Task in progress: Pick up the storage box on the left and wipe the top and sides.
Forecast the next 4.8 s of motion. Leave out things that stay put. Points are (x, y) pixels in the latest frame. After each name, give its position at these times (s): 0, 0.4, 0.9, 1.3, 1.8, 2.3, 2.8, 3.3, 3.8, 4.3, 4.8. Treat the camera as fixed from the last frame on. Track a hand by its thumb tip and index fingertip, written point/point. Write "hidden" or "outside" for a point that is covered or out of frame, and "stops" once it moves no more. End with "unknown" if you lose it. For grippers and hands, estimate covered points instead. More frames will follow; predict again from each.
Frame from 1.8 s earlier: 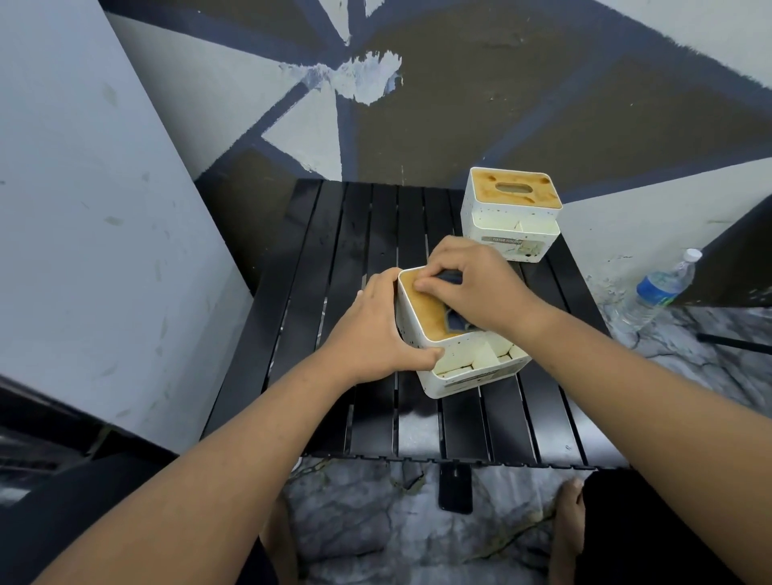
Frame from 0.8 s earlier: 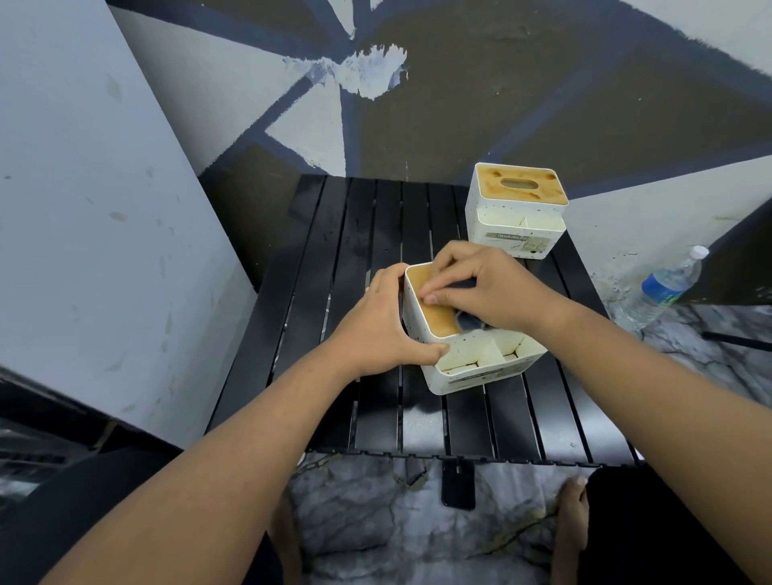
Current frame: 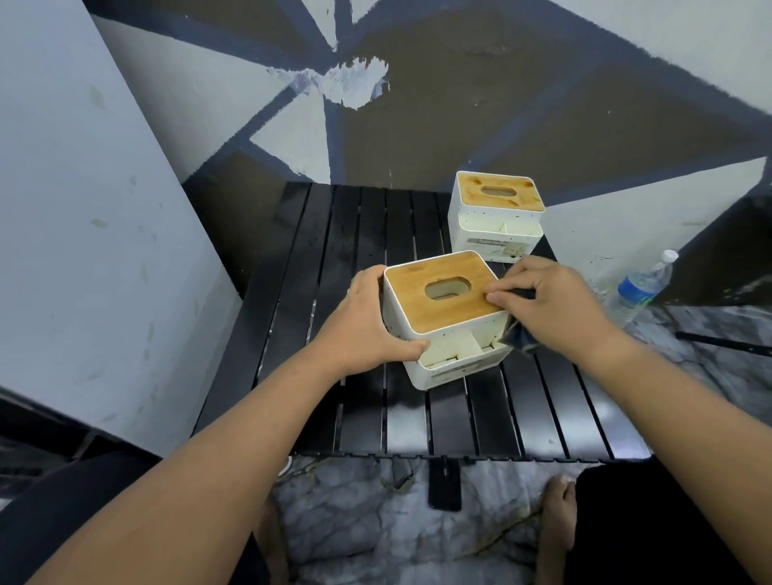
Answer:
white tissue storage box with wooden lid: (446, 317) (444, 316) (430, 313) (452, 318) (447, 316) (448, 330) (448, 331) (422, 291) (435, 290) (449, 293) (456, 305)
dark blue-grey cloth: (521, 338) (500, 331) (446, 351) (485, 287) (511, 321) (445, 304) (429, 301) (515, 302) (513, 314) (518, 305) (515, 285)
left hand: (427, 346)/(398, 272) (433, 348)/(398, 271) (435, 347)/(400, 276) (435, 346)/(401, 274) (432, 349)/(400, 271) (440, 351)/(410, 277) (439, 350)/(404, 274) (425, 325)/(366, 260) (436, 302)/(425, 272) (428, 274)/(428, 264) (424, 292)/(426, 281)
right hand: (491, 295)/(483, 288) (486, 283)/(481, 278) (428, 313)/(421, 308) (462, 250)/(457, 244) (485, 288)/(476, 277) (427, 285)/(413, 277) (409, 270)/(395, 270) (510, 273)/(501, 259) (503, 284)/(496, 272) (509, 273)/(504, 258) (507, 260)/(499, 243)

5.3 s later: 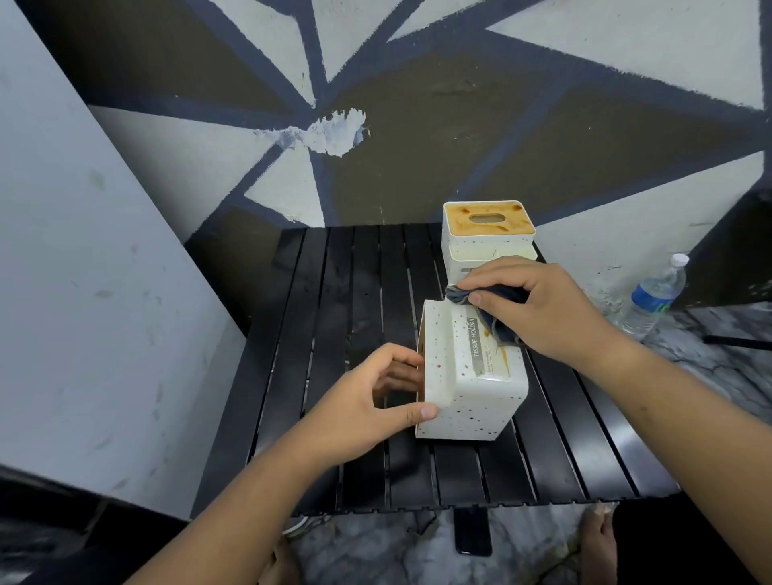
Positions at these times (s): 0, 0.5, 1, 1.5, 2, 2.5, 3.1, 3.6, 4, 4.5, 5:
dark blue-grey cloth: (492, 315) (490, 304) (495, 305) (487, 297) (476, 298) (482, 310) (508, 374) (500, 333) (491, 377) (488, 417) (525, 418)
left hand: (434, 412)/(423, 367) (442, 412)/(436, 371) (448, 411)/(438, 374) (452, 411)/(441, 374) (453, 410)/(440, 373) (454, 412)/(443, 373) (455, 410)/(444, 366) (455, 410)/(445, 367) (456, 411)/(444, 370) (456, 410)/(442, 373) (475, 409)/(445, 379)
right hand: (478, 298)/(462, 286) (475, 298)/(464, 282) (474, 297)/(464, 289) (468, 286)/(452, 278) (460, 280)/(445, 276) (463, 297)/(448, 298) (500, 372)/(482, 363) (489, 326)/(473, 319) (497, 369)/(485, 352) (495, 405)/(488, 388) (530, 396)/(528, 381)

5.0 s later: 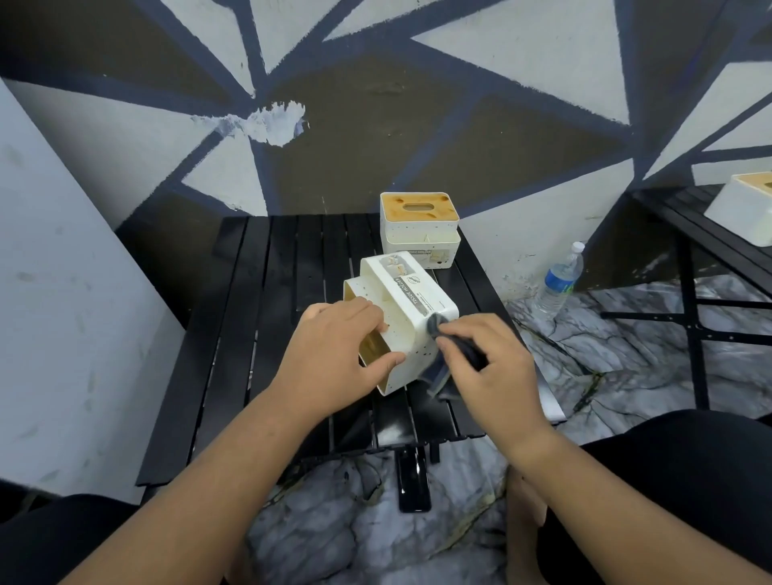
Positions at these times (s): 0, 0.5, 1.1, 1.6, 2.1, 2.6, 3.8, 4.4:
white tissue storage box with wooden lid: (401, 317) (400, 316) (398, 315) (403, 320) (396, 314) (384, 309) (376, 325) (379, 327)
dark blue-grey cloth: (442, 359) (430, 359) (454, 336) (389, 266) (450, 314) (441, 289) (426, 297) (428, 301)
left hand: (402, 356)/(378, 336) (406, 354)/(380, 337) (408, 354)/(381, 337) (409, 352)/(382, 337) (414, 333)/(392, 318) (349, 291)/(350, 279) (362, 344)/(361, 310) (362, 345)/(360, 312)
right hand: (446, 342)/(443, 329) (440, 341)/(439, 332) (460, 316)/(458, 305) (379, 251)/(369, 250) (441, 302)/(429, 293) (433, 280)/(423, 270) (409, 288)/(402, 278) (422, 297)/(421, 281)

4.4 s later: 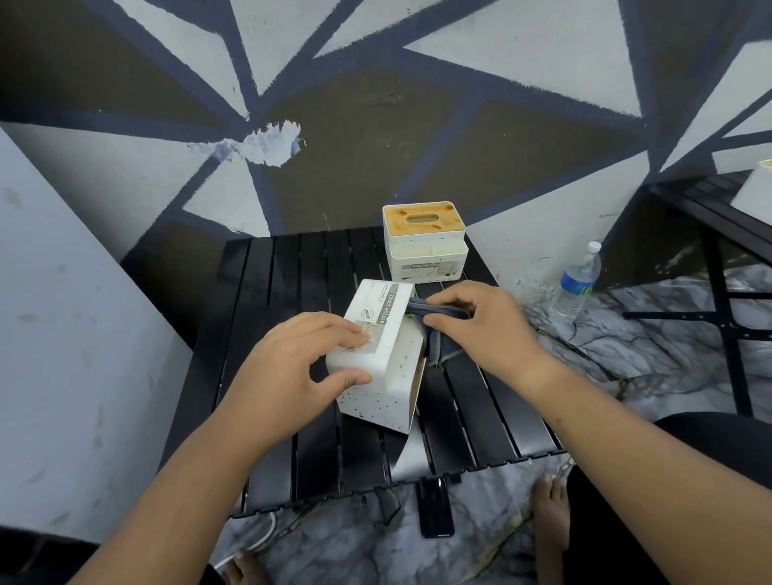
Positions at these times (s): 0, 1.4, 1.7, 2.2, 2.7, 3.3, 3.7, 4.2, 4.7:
white tissue storage box with wooden lid: (384, 356) (387, 344) (388, 342) (390, 340) (390, 344) (390, 345) (389, 344) stops
dark blue-grey cloth: (435, 322) (429, 302) (429, 300) (427, 306) (439, 350) (439, 353) (435, 342) (439, 364) (448, 354)
left hand: (366, 377)/(363, 341) (376, 370)/(370, 346) (376, 371)/(371, 348) (381, 367)/(372, 346) (384, 365)/(371, 348) (383, 366)/(372, 344) (384, 363)/(371, 343) (384, 362)/(371, 343) (388, 361)/(378, 335)
right hand: (429, 319)/(427, 302) (413, 304)/(405, 289) (414, 299)/(403, 287) (410, 307)/(408, 296) (432, 341)/(432, 333) (423, 347)/(421, 336) (421, 337)/(420, 327) (424, 358)/(422, 345) (440, 344)/(439, 337)

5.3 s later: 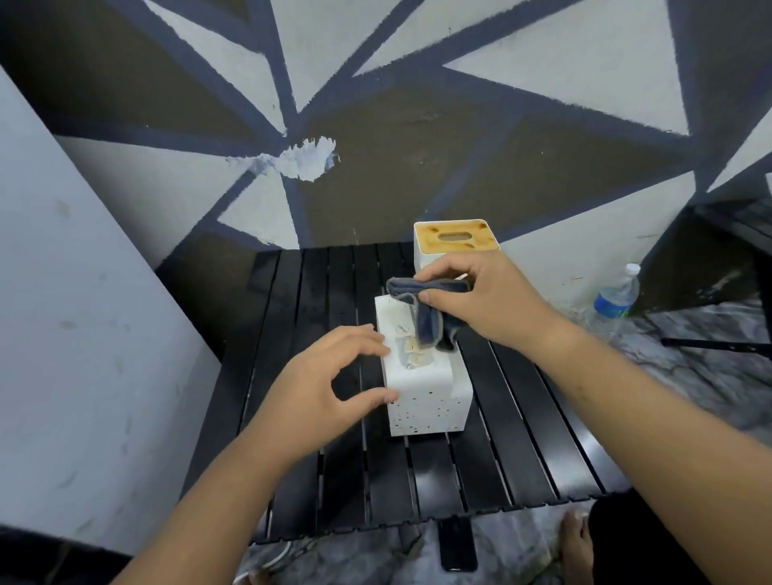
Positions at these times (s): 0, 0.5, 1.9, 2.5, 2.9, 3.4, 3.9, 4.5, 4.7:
white tissue storage box with wooden lid: (423, 372) (451, 381) (459, 385) (456, 385) (436, 375) (401, 383) (395, 387) (407, 384) (402, 385)
dark blue-grey cloth: (431, 310) (467, 344) (505, 349) (499, 352) (480, 345) (431, 357) (423, 362) (445, 331) (432, 351)
left hand: (395, 397)/(389, 356) (419, 401)/(409, 367) (410, 379)/(427, 313) (417, 388)/(422, 324) (437, 392)/(414, 340) (418, 408)/(380, 362) (418, 412)/(374, 368) stops
right hand: (428, 295)/(417, 285) (456, 332)/(448, 319) (500, 327)/(491, 312) (493, 332)/(486, 318) (475, 336)/(461, 316) (428, 354)/(410, 335) (416, 363)/(395, 348) (439, 323)/(425, 311) (424, 345)/(406, 331)

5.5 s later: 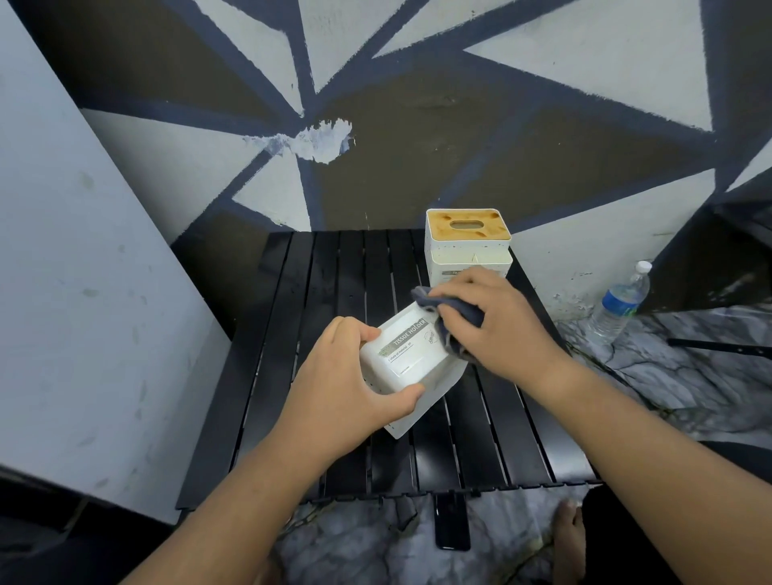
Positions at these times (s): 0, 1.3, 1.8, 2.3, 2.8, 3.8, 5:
white tissue storage box with wooden lid: (414, 362) (386, 373) (392, 371) (395, 365) (408, 359) (436, 354) (425, 357)
dark blue-grey cloth: (452, 317) (397, 363) (415, 346) (429, 359) (465, 326) (492, 325) (476, 318)
left hand: (421, 391)/(381, 346) (403, 400)/(368, 365) (408, 399)/(367, 363) (409, 398)/(364, 362) (410, 398)/(365, 360) (475, 346)/(420, 302) (425, 397)/(391, 348)
right hand: (445, 305)/(429, 291) (394, 357)/(377, 344) (411, 341)/(394, 326) (424, 357)/(406, 340) (460, 318)/(450, 302) (485, 307)/(478, 287) (470, 311)/(458, 291)

